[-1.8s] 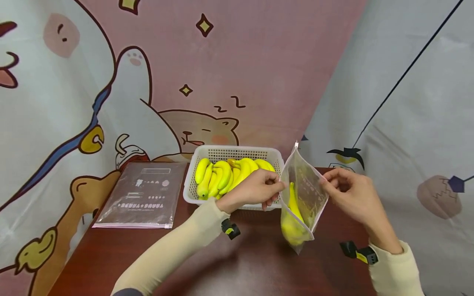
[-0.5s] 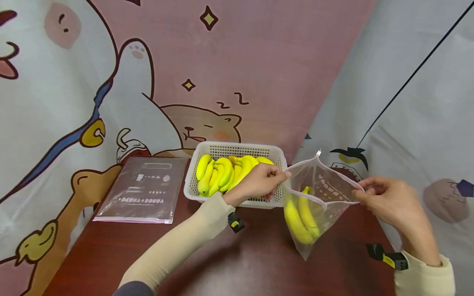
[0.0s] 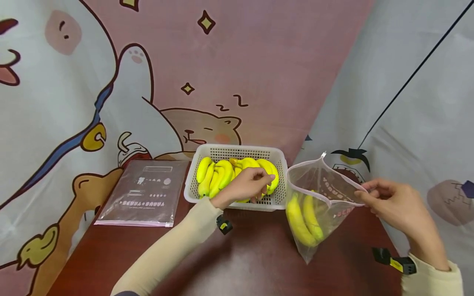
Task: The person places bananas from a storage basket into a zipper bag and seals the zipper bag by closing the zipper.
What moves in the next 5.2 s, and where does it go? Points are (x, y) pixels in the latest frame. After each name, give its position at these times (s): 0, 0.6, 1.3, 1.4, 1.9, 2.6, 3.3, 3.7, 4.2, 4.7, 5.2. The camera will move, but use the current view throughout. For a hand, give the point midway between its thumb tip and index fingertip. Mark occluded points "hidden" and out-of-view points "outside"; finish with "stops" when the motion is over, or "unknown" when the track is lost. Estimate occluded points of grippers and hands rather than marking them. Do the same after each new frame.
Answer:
bunch of yellow bananas: (220, 177) (220, 177) (220, 177) (220, 177) (226, 182) (225, 182) (217, 181) (215, 178) (222, 171) (233, 160) (260, 153)
left hand: (277, 183) (247, 167) (235, 174) (234, 174) (232, 173) (233, 167) (226, 163) (225, 158) (228, 151) (235, 140) (256, 132)

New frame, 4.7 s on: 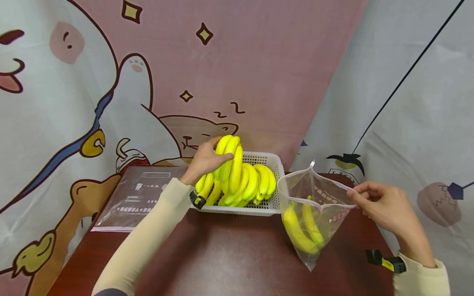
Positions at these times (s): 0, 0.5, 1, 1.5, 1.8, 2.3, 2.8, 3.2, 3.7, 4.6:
clear zipper bag: (313, 214) (313, 214) (314, 215) (314, 217) (315, 220) (314, 222) (314, 224) (315, 225) (312, 227) (307, 227)
bunch of yellow bananas: (230, 164) (252, 155) (268, 151) (289, 156) (298, 162) (305, 168) (305, 178) (304, 180) (308, 183) (299, 191)
left hand: (232, 146) (253, 137) (268, 132) (288, 140) (297, 147) (304, 158) (304, 178) (304, 181) (308, 182) (295, 192)
right hand: (357, 195) (356, 195) (357, 195) (356, 196) (356, 196) (355, 195) (354, 195) (353, 195) (340, 185) (337, 179)

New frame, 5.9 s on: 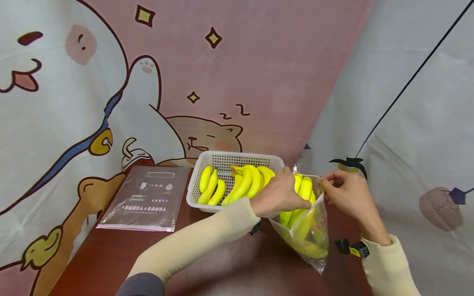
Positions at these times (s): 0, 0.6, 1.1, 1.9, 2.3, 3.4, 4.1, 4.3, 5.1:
clear zipper bag: (306, 229) (304, 225) (302, 224) (310, 220) (311, 223) stops
bunch of yellow bananas: (301, 204) (309, 221) (309, 220) (311, 224) stops
left hand: (306, 190) (302, 190) (272, 208) (294, 193) (301, 205) (262, 181) (234, 166) (228, 168) (220, 175)
right hand: (325, 182) (326, 180) (328, 181) (350, 210) (348, 206) (355, 209) stops

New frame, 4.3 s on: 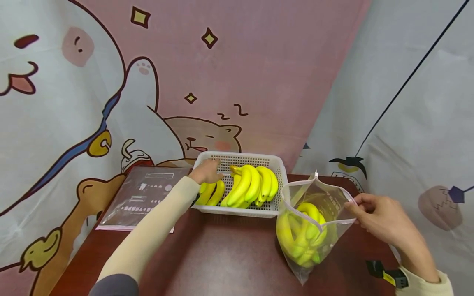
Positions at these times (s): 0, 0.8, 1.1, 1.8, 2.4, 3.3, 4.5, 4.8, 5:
single yellow banana: hidden hidden hidden (219, 166) (227, 168) (253, 163) (311, 182) (315, 197) (312, 200)
left hand: (227, 168) (218, 175) (218, 175) (223, 169) (234, 164) (260, 160) (318, 183) (320, 199) (318, 201)

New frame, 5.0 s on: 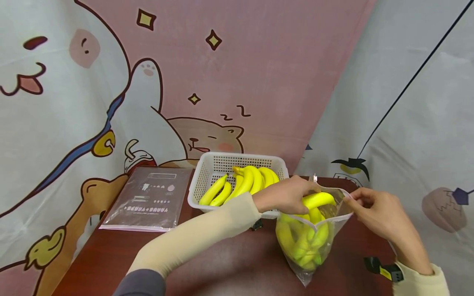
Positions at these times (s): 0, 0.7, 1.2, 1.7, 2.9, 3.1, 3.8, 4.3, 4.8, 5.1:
single yellow banana: (315, 201) (302, 219) (297, 223) stops
single yellow banana: (213, 190) (213, 190) (213, 190) (213, 190) (213, 190) (213, 190) (216, 188) (219, 184) (224, 173) (230, 170)
left hand: (321, 202) (321, 200) (307, 175) (278, 165) (226, 182) (224, 188) (224, 187) (226, 180) (229, 163) (233, 160)

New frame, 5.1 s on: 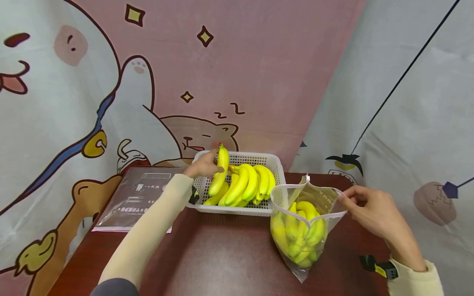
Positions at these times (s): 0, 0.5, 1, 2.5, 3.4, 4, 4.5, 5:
bunch of yellow bananas: (307, 228) (308, 227) (308, 228) (307, 233) (304, 235) (307, 239) (308, 236) (309, 233)
single yellow banana: (221, 171) (231, 162) (251, 158) (313, 200) (307, 206) (299, 214) (298, 220) (294, 221)
left hand: (227, 158) (236, 154) (255, 148) (319, 199) (306, 209) (308, 210) (313, 201) (302, 180)
right hand: (345, 201) (345, 200) (344, 199) (344, 199) (342, 199) (335, 200) stops

